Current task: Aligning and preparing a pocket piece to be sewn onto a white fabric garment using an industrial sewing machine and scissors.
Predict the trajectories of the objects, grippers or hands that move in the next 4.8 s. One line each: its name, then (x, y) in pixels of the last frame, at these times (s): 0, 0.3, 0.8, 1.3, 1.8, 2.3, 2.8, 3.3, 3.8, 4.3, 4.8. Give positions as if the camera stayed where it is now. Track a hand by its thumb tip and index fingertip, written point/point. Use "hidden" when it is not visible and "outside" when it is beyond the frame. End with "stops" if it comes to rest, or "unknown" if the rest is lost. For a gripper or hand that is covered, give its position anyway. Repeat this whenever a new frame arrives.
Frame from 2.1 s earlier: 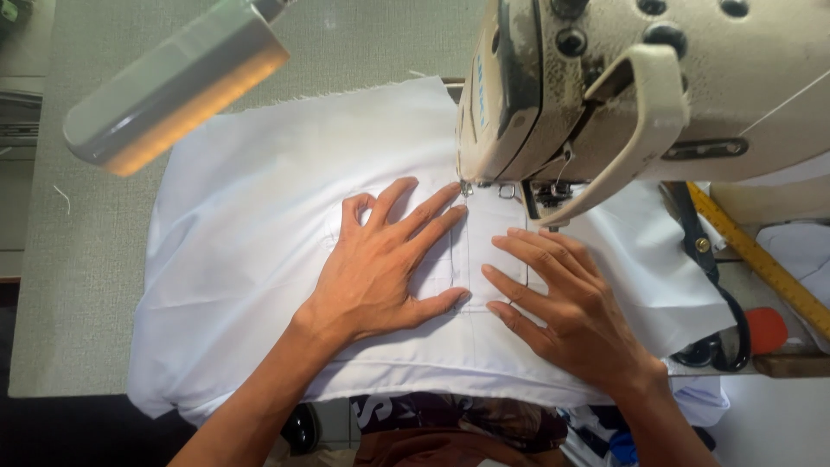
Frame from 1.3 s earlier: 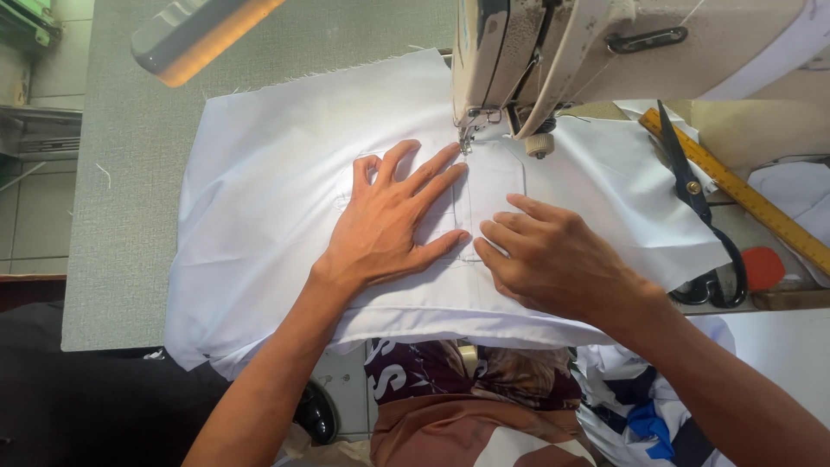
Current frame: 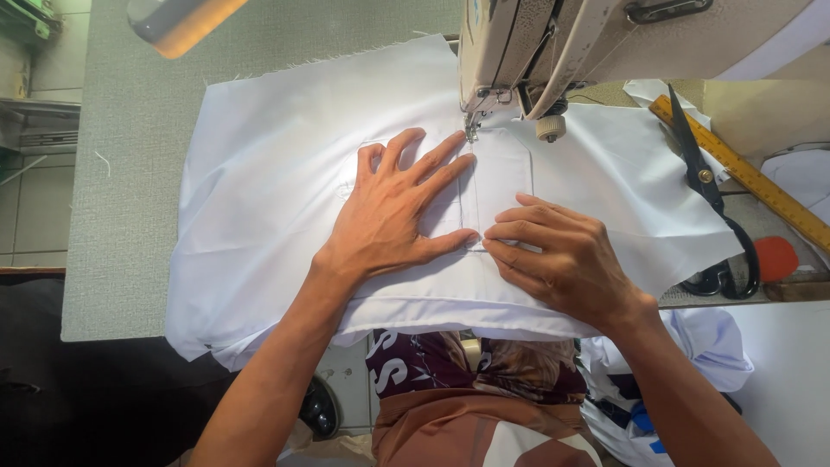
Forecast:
left hand: (471, 237)/(474, 158) (471, 236)/(471, 158) (474, 234)/(470, 160) (461, 249)/(470, 170) (458, 250)/(468, 175) (467, 252)/(467, 173) stops
right hand: (491, 254)/(489, 255) (494, 258)/(491, 260) (493, 255)/(486, 248) (503, 235)/(505, 249) (490, 255)/(487, 251) (489, 263)/(485, 251) (492, 260)/(484, 255) (493, 258)/(489, 251) (502, 255)/(495, 247) (501, 252)/(499, 249) (484, 237)/(481, 207)

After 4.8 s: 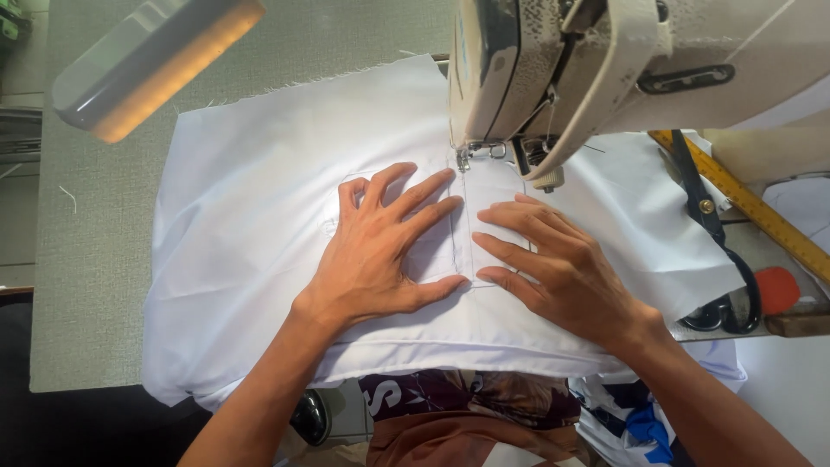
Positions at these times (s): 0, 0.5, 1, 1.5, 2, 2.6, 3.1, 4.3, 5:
white fabric garment with pocket: (415, 233) (411, 229) (409, 221) (403, 212) (405, 231) (409, 224) (406, 217) (400, 203) (399, 205)
left hand: (467, 284)/(459, 204) (466, 282)/(456, 204) (464, 267)/(455, 190) (460, 253)/(455, 168) (456, 262)/(459, 246) (452, 267)/(465, 247) (453, 258)/(463, 240) (450, 213)/(458, 197) (450, 216)/(458, 201)
right hand: (481, 271)/(477, 241) (479, 269)/(477, 237) (478, 257)/(476, 223) (478, 242)/(475, 206) (483, 261)/(473, 254) (488, 272)/(477, 256) (487, 264)/(479, 248) (497, 231)/(481, 207) (488, 229)/(475, 207)

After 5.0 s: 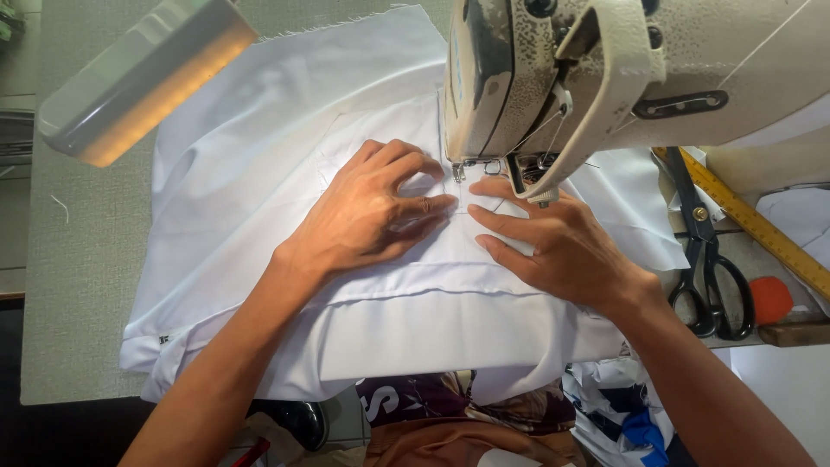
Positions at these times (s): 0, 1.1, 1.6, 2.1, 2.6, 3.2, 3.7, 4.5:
white fabric garment with pocket: (396, 210) (395, 210) (392, 206) (392, 197) (392, 193) (389, 192) (386, 193) (380, 196)
left hand: (447, 222)/(455, 206) (450, 225)/(454, 211) (449, 217)/(453, 204) (448, 206)/(452, 194) (447, 193)/(451, 182) (442, 186)/(451, 172) (438, 184)/(446, 173) (432, 181)/(445, 171)
right hand: (485, 235)/(472, 212) (485, 230)/(471, 209) (489, 229)/(476, 202) (488, 226)/(471, 192) (485, 221)/(477, 180) (513, 228)/(504, 183) unknown

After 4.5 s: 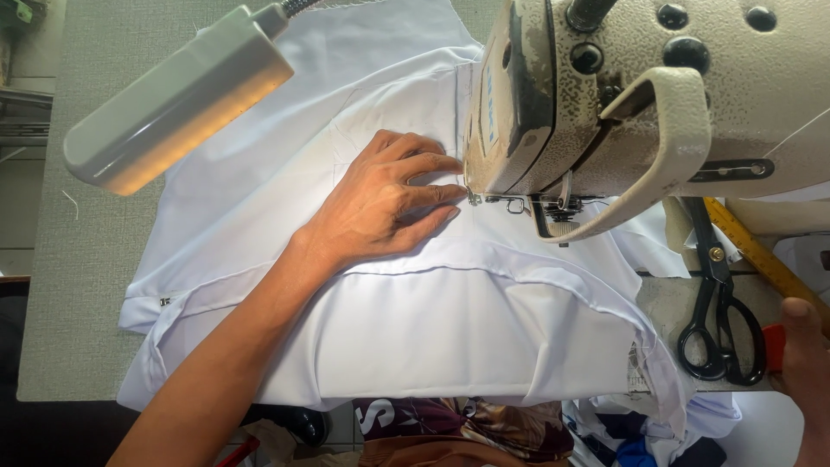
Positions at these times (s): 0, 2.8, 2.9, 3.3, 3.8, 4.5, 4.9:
white fabric garment with pocket: (399, 218) (399, 225) (398, 230) (356, 266) (235, 312) (231, 303) (232, 319)
left hand: (453, 207)/(466, 197) (450, 219)/(464, 204) (451, 226)/(464, 211) (393, 329)/(405, 316) (233, 380)/(207, 393) (186, 283)/(153, 287) (223, 311)/(177, 277)

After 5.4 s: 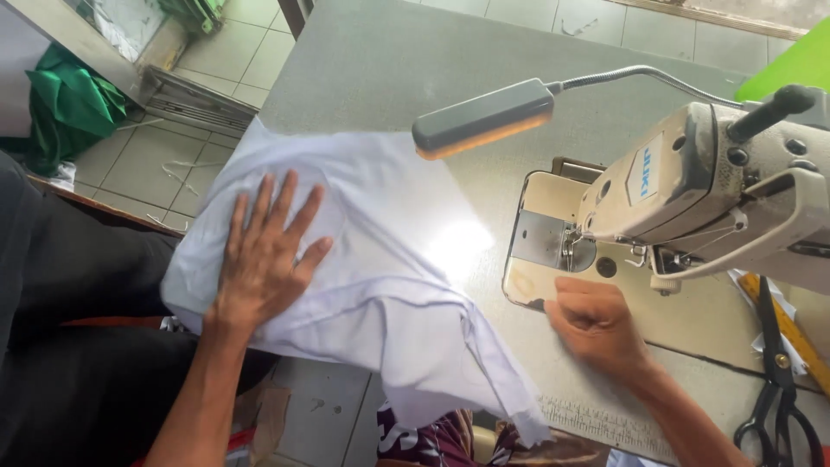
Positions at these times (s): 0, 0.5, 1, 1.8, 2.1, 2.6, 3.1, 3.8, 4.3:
white fabric garment with pocket: (348, 266) (392, 256) (402, 278) (408, 278) (407, 281) (404, 276) (401, 272) (403, 278) (418, 295)
black tailor's scissors: (781, 368) (781, 368) (781, 368) (781, 368) (787, 360) (655, 401) (538, 316) (553, 354) (758, 461)
left hand: (336, 240)/(330, 187) (414, 247)/(416, 205) (430, 281)/(432, 255) (486, 230)/(477, 229) (481, 233)/(472, 233) (482, 228)/(477, 234) (481, 225)/(475, 230) (436, 158)/(438, 162) (612, 398)/(545, 353)
right hand: (537, 300)/(584, 326) (500, 406)/(503, 365) (525, 377)/(532, 348) (769, 421)/(794, 401) (762, 429)/(812, 378) outside/(669, 407) (551, 392)/(549, 326) (575, 431)/(569, 367) outside/(745, 464)

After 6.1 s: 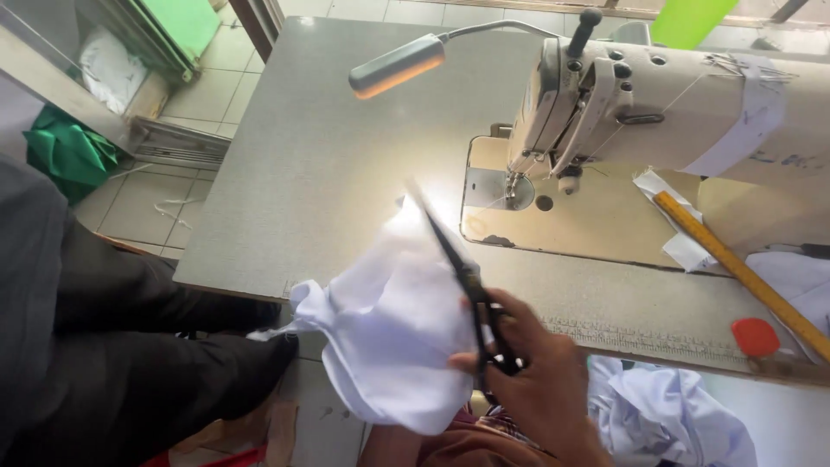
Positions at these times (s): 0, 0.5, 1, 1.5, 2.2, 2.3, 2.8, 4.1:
white fabric garment with pocket: hidden hidden (409, 340) (421, 337) (394, 332) (385, 322) (216, 277) (523, 295)
black tailor's scissors: (472, 285) (428, 459) (547, 357) (563, 347) (648, 337) (671, 323) (694, 285) (689, 269)
right hand: (456, 369)/(490, 299) (480, 438)/(478, 373) (588, 418)/(562, 358) (611, 400)/(582, 345) (654, 401)/(663, 339) (679, 388)/(692, 329) (676, 335)/(712, 289) (566, 276)/(564, 264)

